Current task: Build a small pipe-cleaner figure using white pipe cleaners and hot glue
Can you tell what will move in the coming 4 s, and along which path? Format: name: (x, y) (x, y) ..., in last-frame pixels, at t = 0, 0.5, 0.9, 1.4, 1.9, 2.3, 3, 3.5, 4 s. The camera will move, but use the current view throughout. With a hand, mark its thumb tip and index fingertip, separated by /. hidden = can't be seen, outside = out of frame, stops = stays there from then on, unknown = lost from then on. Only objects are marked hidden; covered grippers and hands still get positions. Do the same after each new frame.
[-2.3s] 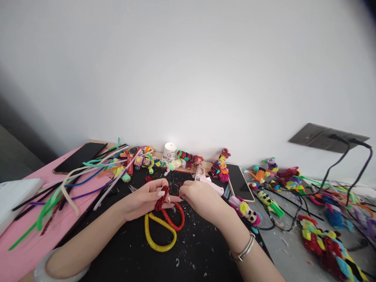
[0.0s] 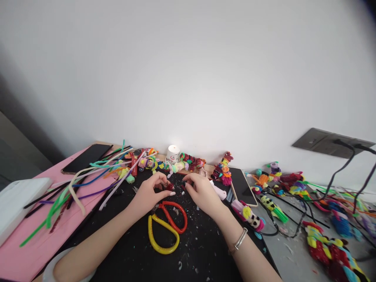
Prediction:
white pipe cleaner: hidden hidden hidden hidden hidden hidden hidden (123, 137) (180, 185)
dark red glittery pipe-cleaner piece: (170, 187) (181, 196) stops
left hand: (173, 193)/(166, 186) (172, 188)/(174, 175) (163, 179)/(166, 169) (165, 178)/(162, 170) (160, 175)/(157, 168) (120, 157)/(117, 156) unknown
right hand: (187, 184)/(183, 182) (186, 184)/(181, 181) (179, 193)/(173, 189) (167, 205)/(161, 203) (163, 208)/(158, 207) (161, 209)/(158, 209) (161, 210)/(159, 209) (162, 208)/(157, 207) (167, 199)/(170, 198)

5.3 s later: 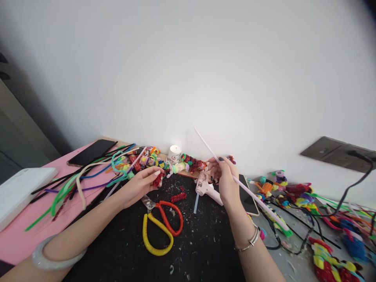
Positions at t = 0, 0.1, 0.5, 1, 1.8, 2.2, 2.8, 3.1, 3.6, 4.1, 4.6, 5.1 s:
white pipe cleaner: (230, 174) (234, 177) (239, 167) (176, 192) (197, 172) (223, 171) (218, 165) (206, 170) (134, 210) (133, 229) stops
dark red glittery pipe-cleaner piece: (157, 180) (160, 182) (167, 188) (170, 203) (163, 183) (159, 179) (160, 177) (160, 176) (161, 174) (161, 173) (160, 174) (159, 175)
left hand: (160, 173)/(164, 172) (162, 176)/(166, 173) (169, 187)/(171, 173) (175, 198)/(178, 180) (167, 182)/(167, 178) (163, 182)/(167, 177) (164, 178)/(163, 166) (160, 172)/(162, 170) (147, 162)/(141, 175) (161, 176)/(164, 166) (161, 178)/(164, 170) (160, 178)/(162, 172)
right hand: (219, 161)/(209, 161) (219, 164)/(209, 156) (223, 170)/(211, 162) (185, 198)/(183, 206) (199, 178)/(198, 183) (222, 160)/(213, 170) (232, 150)/(218, 161) (208, 160)/(199, 169) (197, 174)/(191, 172) (184, 186)/(183, 188) (186, 178)/(182, 178) (186, 174)/(185, 173)

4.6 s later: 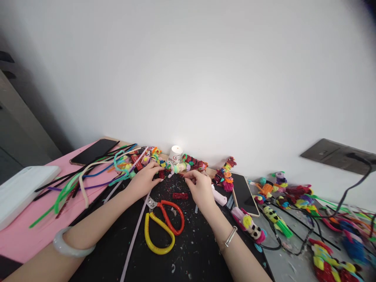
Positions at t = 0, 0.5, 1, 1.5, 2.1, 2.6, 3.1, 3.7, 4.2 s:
dark red glittery pipe-cleaner piece: (162, 174) (161, 174) (167, 174) (175, 188) (176, 189) (177, 187) (176, 183) (176, 185) (164, 170)
left hand: (162, 177)/(166, 169) (162, 178)/(164, 172) (168, 179)/(170, 169) (176, 197)/(179, 181) (178, 197)/(183, 178) (176, 187)/(181, 182) (174, 186)/(178, 179) (176, 190)/(178, 181) (165, 172)/(164, 164)
right hand: (188, 178)/(183, 177) (187, 174)/(187, 173) (193, 169)/(194, 170) (179, 181)/(178, 184) (181, 181)/(180, 183) (179, 184)/(179, 186) (182, 178)/(184, 177) (179, 185)/(179, 185) (191, 180)/(187, 179)

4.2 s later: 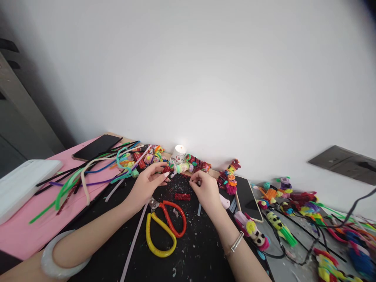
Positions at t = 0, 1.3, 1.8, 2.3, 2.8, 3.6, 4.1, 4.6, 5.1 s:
white pipe cleaner: (138, 230) (235, 189) (214, 202) (241, 220) (236, 217) (218, 199) (221, 199) (211, 194) (242, 216)
dark red glittery pipe-cleaner piece: (167, 170) hidden hidden (155, 177) stops
left hand: (169, 173)/(168, 164) (162, 175)/(164, 170) (170, 177)/(172, 181) (182, 199)/(183, 206) (184, 207)/(177, 214) (181, 221)/(181, 231) (183, 223)/(183, 224) (182, 226)/(175, 234) (183, 208)/(183, 209)
right hand: (194, 182)/(191, 180) (221, 183)/(221, 182) (206, 196)/(208, 196) (189, 207)/(190, 212) (194, 206)/(189, 217) (196, 204)/(193, 223) (196, 204)/(193, 220) (190, 206)/(190, 224) (195, 203)/(190, 215)

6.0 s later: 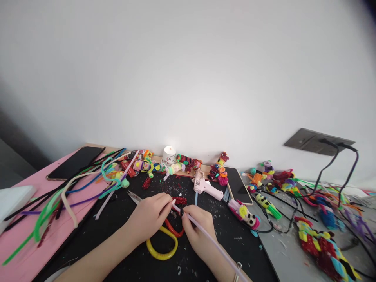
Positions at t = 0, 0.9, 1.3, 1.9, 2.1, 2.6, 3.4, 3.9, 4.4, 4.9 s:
white pipe cleaner: (206, 233) (205, 238) (203, 242) (206, 242) (208, 237) (217, 235) (195, 221) (149, 223) (163, 228) (159, 230)
pale pink hot glue gun: (204, 186) (204, 186) (204, 186) (204, 186) (204, 186) (204, 186) (204, 186) (204, 185) (210, 181) (210, 188)
left hand: (171, 201)/(170, 210) (172, 206)/(171, 212) (172, 206)/(169, 214) (171, 208)/(171, 213) (173, 204)/(175, 209) (178, 200)/(180, 206) (166, 184)/(167, 189) (162, 181)/(163, 186) (172, 193)/(177, 187) (173, 195)/(176, 196)
right hand: (184, 213)/(179, 220) (186, 214)/(187, 227) (183, 217)/(186, 232) (184, 216)/(184, 230) (185, 213)/(185, 225) (183, 211)/(180, 228) (186, 212)/(184, 212) (213, 193)/(211, 181) (213, 191)/(214, 179) (206, 195)/(200, 197)

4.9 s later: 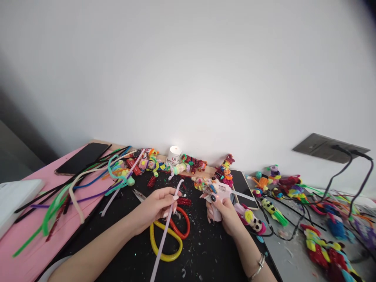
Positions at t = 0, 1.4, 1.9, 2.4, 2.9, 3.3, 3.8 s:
pale pink hot glue gun: (216, 191) (207, 195) (207, 195) (207, 194) (211, 194) (208, 194) (208, 194)
left hand: (180, 196)/(182, 197) (182, 199)/(180, 203) stops
right hand: (213, 198)/(206, 199) (201, 202)/(202, 207) (201, 201)/(202, 206) (201, 201)/(203, 208) (202, 201)/(203, 203) (201, 202)/(203, 208) (201, 200)/(201, 207)

